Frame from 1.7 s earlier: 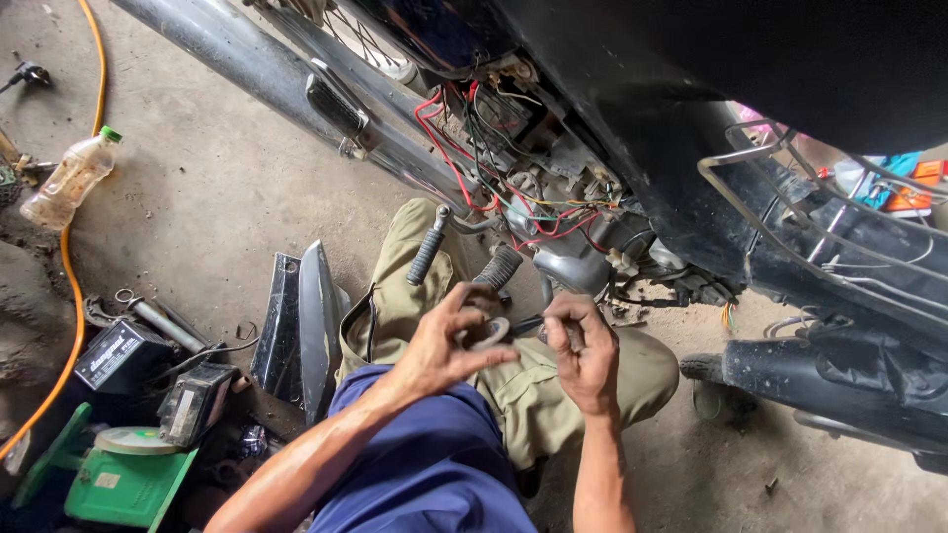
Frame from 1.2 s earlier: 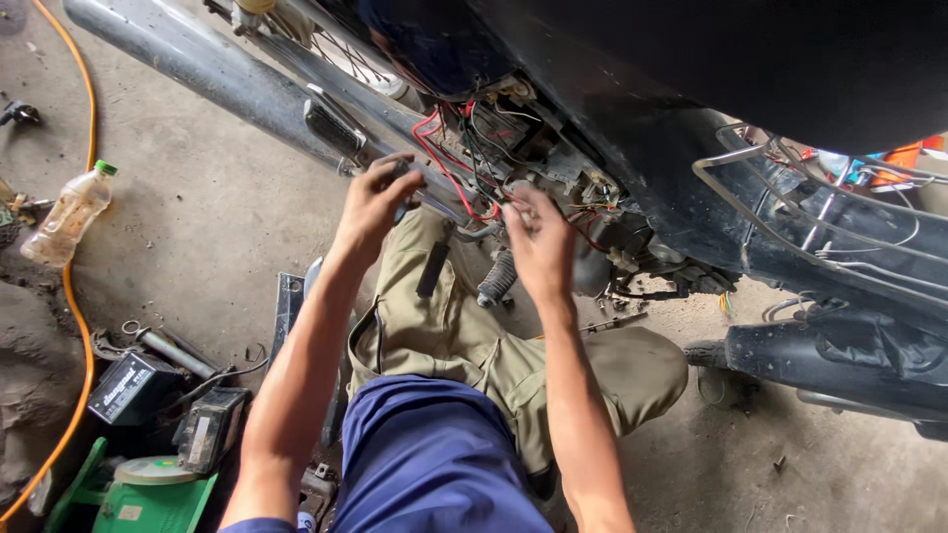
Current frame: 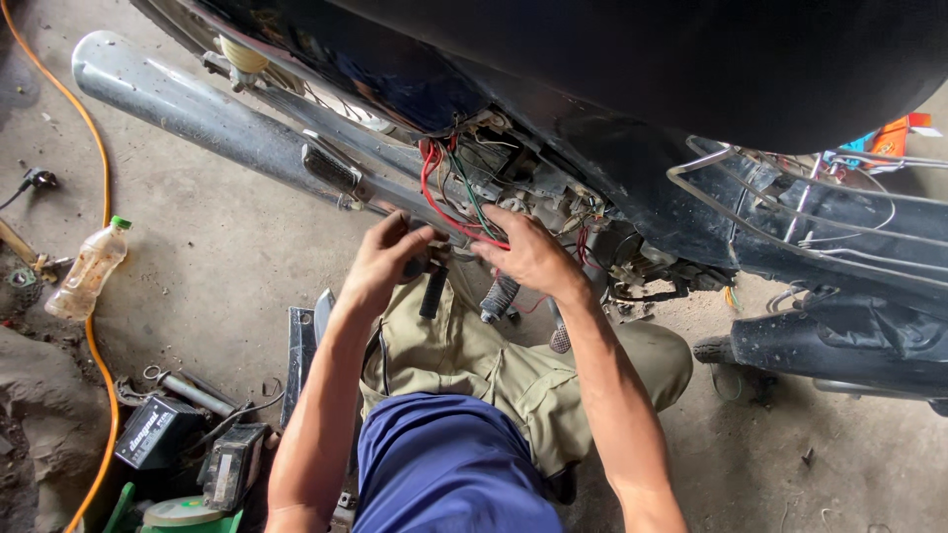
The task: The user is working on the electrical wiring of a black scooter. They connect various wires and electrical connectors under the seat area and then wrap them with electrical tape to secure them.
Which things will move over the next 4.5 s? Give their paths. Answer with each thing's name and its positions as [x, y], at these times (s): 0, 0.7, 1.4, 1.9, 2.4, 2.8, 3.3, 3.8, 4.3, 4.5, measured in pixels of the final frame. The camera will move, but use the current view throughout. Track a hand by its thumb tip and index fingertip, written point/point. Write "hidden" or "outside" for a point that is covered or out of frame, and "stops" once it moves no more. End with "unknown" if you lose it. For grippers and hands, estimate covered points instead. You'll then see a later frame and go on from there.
roll of black electrical tape: [413, 264] [489, 262] [483, 245] [465, 252] [503, 194] [472, 258] [464, 241] [499, 184] [495, 201] [493, 211]
bundle of red, green and black wires: [465, 216] [477, 207] [477, 209] [480, 204] [503, 218] [468, 213] [462, 206] [490, 214] [496, 226] [500, 221]
left hand: [439, 236]/[433, 240] [490, 232]/[495, 241] [505, 225]/[507, 222] [491, 268]/[479, 243] [503, 218]/[496, 196] [491, 252]/[491, 240] [484, 253]/[468, 246] [528, 203]/[505, 188] [473, 234]/[482, 215] [485, 222]/[487, 213]
right hand: [479, 252]/[482, 218] [499, 233]/[502, 208] [503, 236]/[513, 213] [510, 230]/[505, 226] [494, 246]/[494, 243] [497, 246]/[498, 220] [494, 241]/[495, 230] [487, 241]/[486, 236] [488, 240]/[495, 230] [504, 230]/[514, 219]

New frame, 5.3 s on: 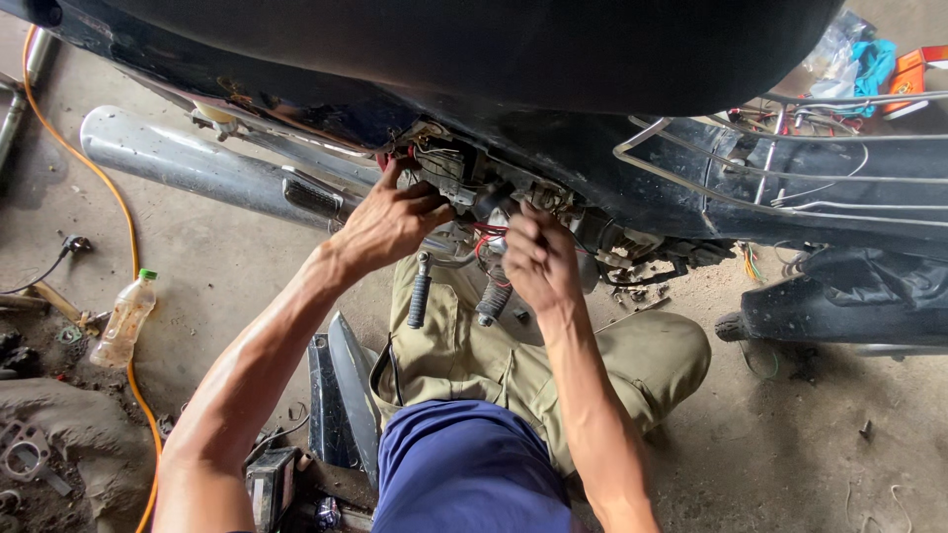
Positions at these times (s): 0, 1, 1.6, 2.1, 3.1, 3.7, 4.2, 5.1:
roll of black electrical tape: [496, 203] [469, 248] [484, 214] [478, 215] [475, 209] [473, 214] [475, 213] [487, 196]
bundle of red, green and black wires: [470, 227] [478, 221] [483, 228] [475, 231] [472, 232] [456, 230] [444, 212] [453, 214]
left hand: [449, 222]/[444, 223] [466, 227]/[463, 220] [474, 231]/[484, 219] [472, 237]/[476, 220] [464, 249]/[467, 231] [445, 238]/[454, 230] [458, 267]/[452, 260] [489, 238]/[482, 203]
right hand: [535, 218]/[536, 226] [463, 275]/[464, 281] [541, 247]/[534, 260] [488, 297]/[479, 288] [497, 259]/[521, 204] [473, 249]/[467, 236] [480, 239]/[482, 237] [499, 263]/[491, 250]

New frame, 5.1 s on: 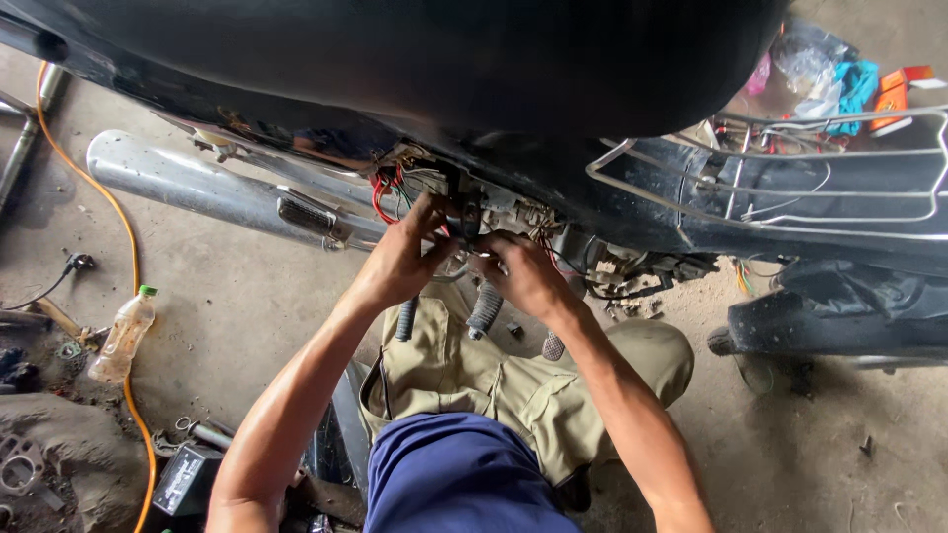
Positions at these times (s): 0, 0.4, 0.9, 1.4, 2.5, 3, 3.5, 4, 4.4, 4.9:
roll of black electrical tape: [467, 212] [483, 209] [479, 221] [460, 239] [487, 230] [474, 259] [486, 224] [490, 262] [521, 280] [511, 229]
bundle of red, green and black wires: [434, 230] [433, 227] [435, 226] [453, 240] [430, 228] [434, 239] [420, 235] [435, 233] [427, 230] [429, 238]
left hand: [467, 253]/[460, 218] [466, 240]/[458, 223] [463, 251]/[462, 237] [448, 250]/[442, 248] [462, 257]/[474, 246] [468, 255]/[472, 246] [456, 265]/[465, 260] [487, 259]/[486, 253] [481, 248]/[481, 250] [481, 265]/[497, 263]
right hand: [480, 276]/[472, 265] [477, 263]/[478, 257] [484, 256]/[481, 252] [450, 309]/[463, 304] [495, 237]/[496, 259] [461, 278]/[467, 283] [493, 233]/[490, 236] [462, 275]/[470, 285] [515, 302]/[517, 334] [521, 229]/[518, 264]

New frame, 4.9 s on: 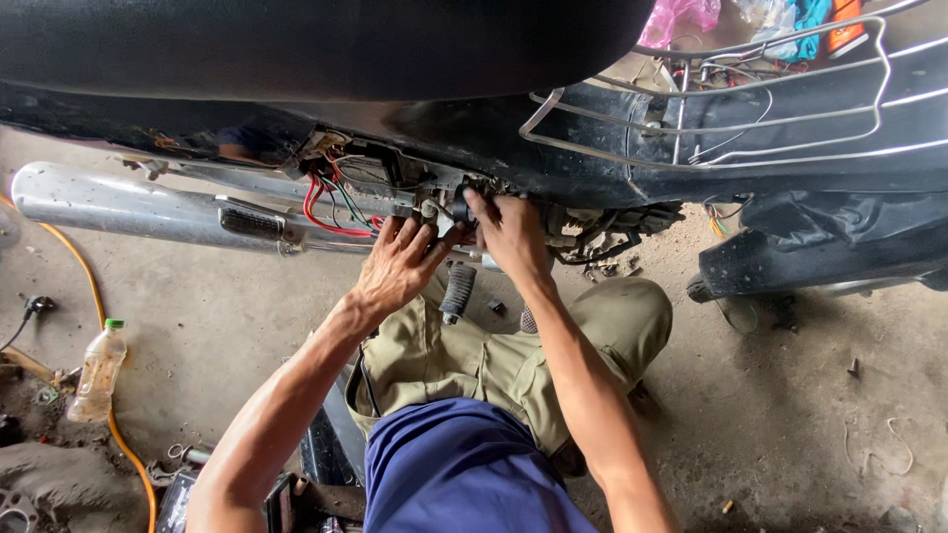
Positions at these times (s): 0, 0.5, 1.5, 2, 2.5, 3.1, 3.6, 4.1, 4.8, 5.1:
roll of black electrical tape: [464, 206] [455, 249] [468, 207] [463, 259] [515, 241] [458, 210] [460, 222] [453, 210] [461, 209] [467, 220]
left hand: [437, 247]/[454, 243] [458, 261]/[457, 251] [444, 258]/[449, 253] [461, 254]/[455, 252] [449, 248]/[447, 248] [454, 249]/[465, 237] [446, 260]/[454, 233] [448, 244]/[450, 223] [470, 243]/[465, 228] [471, 251]/[461, 249]
right hand: [473, 204]/[477, 241] [491, 247]/[484, 245] [467, 239]/[475, 226] [446, 282]/[470, 246] [522, 253]/[537, 238] [519, 248]/[519, 240] [483, 210]/[491, 216] [511, 233]/[513, 224] [494, 264]/[492, 266] [463, 254]/[469, 265]

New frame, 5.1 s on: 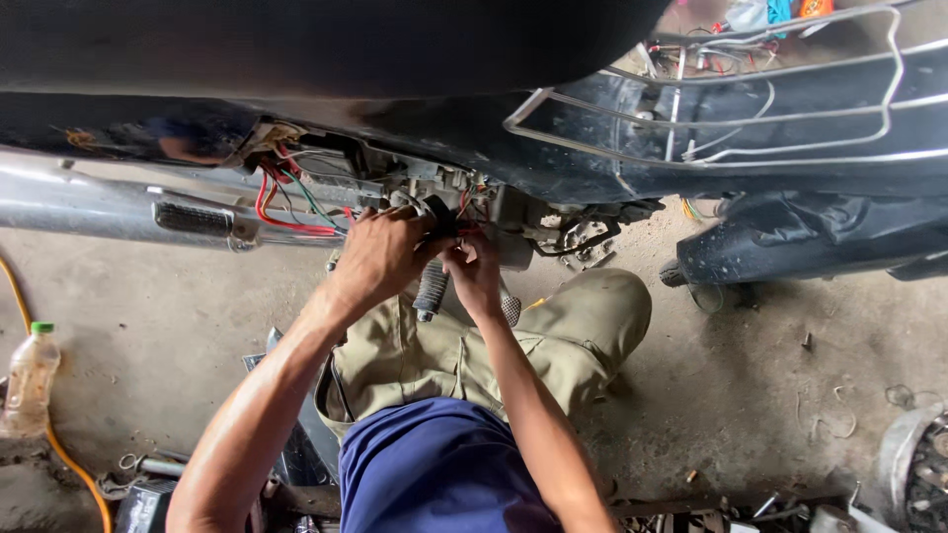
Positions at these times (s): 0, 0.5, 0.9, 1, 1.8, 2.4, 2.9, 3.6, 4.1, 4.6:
roll of black electrical tape: [437, 216] [486, 249] [496, 234] [480, 223] [439, 211] [439, 209] [431, 228] [442, 225] [506, 245] [435, 196]
left hand: [443, 250]/[431, 247] [438, 240]/[437, 235] [430, 241]/[428, 240] [427, 243]/[426, 242] [444, 252]/[433, 221] [454, 214]/[430, 236] [420, 240]/[418, 219] [427, 235]/[420, 212] [413, 246]/[416, 243] [454, 256]/[450, 260]
right hand: [433, 251]/[441, 263] [467, 264]/[472, 262] [483, 250]/[491, 230] [474, 237]/[473, 208] [479, 267]/[477, 265] [460, 233]/[450, 237] [464, 235]/[452, 234] [441, 249]/[448, 259] [500, 266]/[519, 252] [415, 222]/[438, 200]

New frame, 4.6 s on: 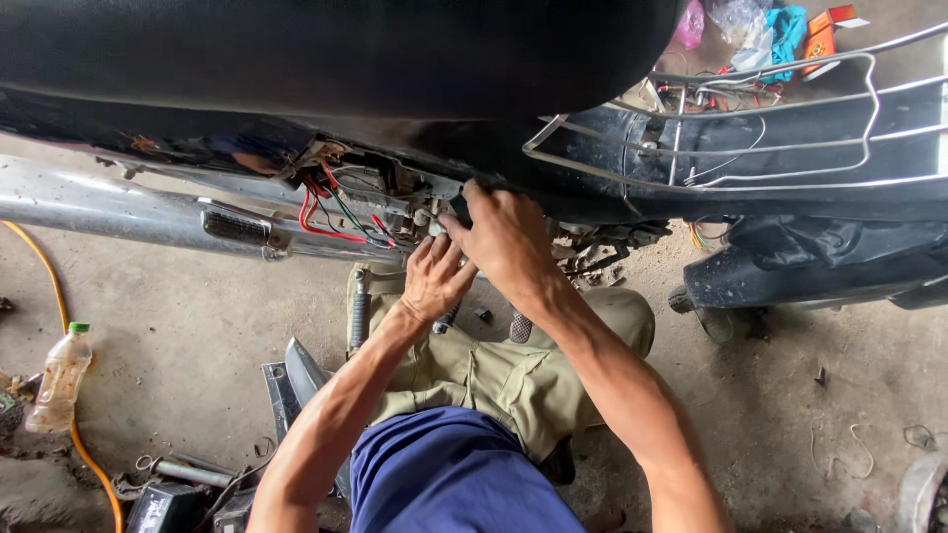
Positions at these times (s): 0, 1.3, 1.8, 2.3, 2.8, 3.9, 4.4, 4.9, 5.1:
roll of black electrical tape: [461, 209] [512, 255] [488, 205] [456, 208] [507, 256] [494, 243] [485, 258] stops
left hand: [475, 267]/[470, 271] [473, 243]/[472, 232] [477, 248]/[480, 242] [487, 250]/[482, 230] [492, 252]/[474, 222] [483, 254]/[460, 236] [482, 249]/[473, 239] [480, 234]/[463, 234] [475, 233]/[472, 224]
right hand: [442, 232]/[463, 213] [503, 276]/[513, 263] [474, 225]/[488, 202] [513, 275]/[506, 270] [485, 250]/[486, 255] [486, 249]/[487, 235] [467, 274]/[493, 269] [478, 274]/[499, 266] [487, 275]/[504, 268]

